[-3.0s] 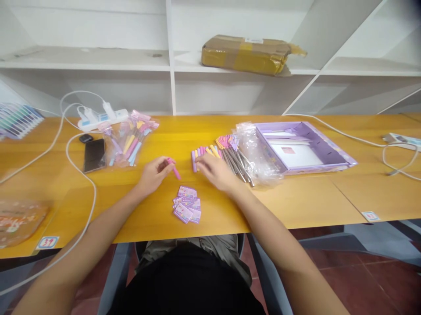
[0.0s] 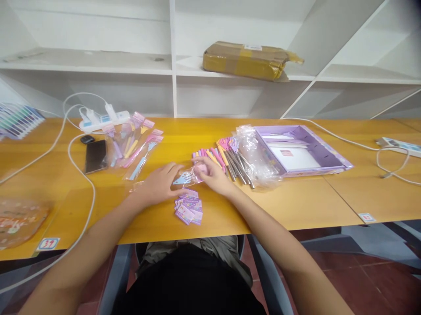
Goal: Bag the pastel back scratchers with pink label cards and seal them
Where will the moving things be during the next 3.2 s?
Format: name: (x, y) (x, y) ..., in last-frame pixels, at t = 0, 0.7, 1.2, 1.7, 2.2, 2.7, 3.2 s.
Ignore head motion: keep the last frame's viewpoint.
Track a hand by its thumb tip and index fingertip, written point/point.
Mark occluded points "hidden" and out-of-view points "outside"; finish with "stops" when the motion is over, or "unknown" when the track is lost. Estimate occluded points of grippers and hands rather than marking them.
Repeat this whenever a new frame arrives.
blue back scratcher with metal shaft: (179, 180) (170, 182) (170, 173) (187, 169) (188, 171) (187, 167) (197, 177)
clear plastic sleeve bag: (179, 179) (174, 181) (181, 169) (208, 161) (283, 128) (250, 147) hidden
pink label card: (200, 170) (189, 174) (188, 193) stops
left hand: (187, 190)/(184, 173) (179, 184)/(185, 178) (178, 176)/(175, 164) (171, 181)/(174, 177) (179, 179)/(180, 177) (176, 175)/(180, 173) (183, 183)/(184, 179)
right hand: (195, 169)/(192, 163) (196, 173)/(193, 173) (193, 182)/(192, 179) (234, 145)/(230, 150) (264, 133)/(255, 136) (262, 144)/(265, 134) (186, 189)/(192, 189)

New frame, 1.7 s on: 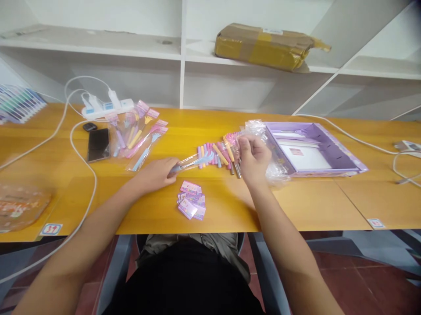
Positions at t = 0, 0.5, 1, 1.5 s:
blue back scratcher with metal shaft: (191, 164) (192, 166) (191, 161) (201, 172)
clear plastic sleeve bag: (214, 156) (300, 123) (257, 144) hidden
left hand: (174, 175)/(177, 171) (183, 173)/(183, 171) (179, 169)/(184, 167) (187, 177)/(187, 174)
right hand: (244, 140)/(238, 145) (278, 128)/(267, 132) (271, 140)/(275, 130) (190, 184)/(195, 184)

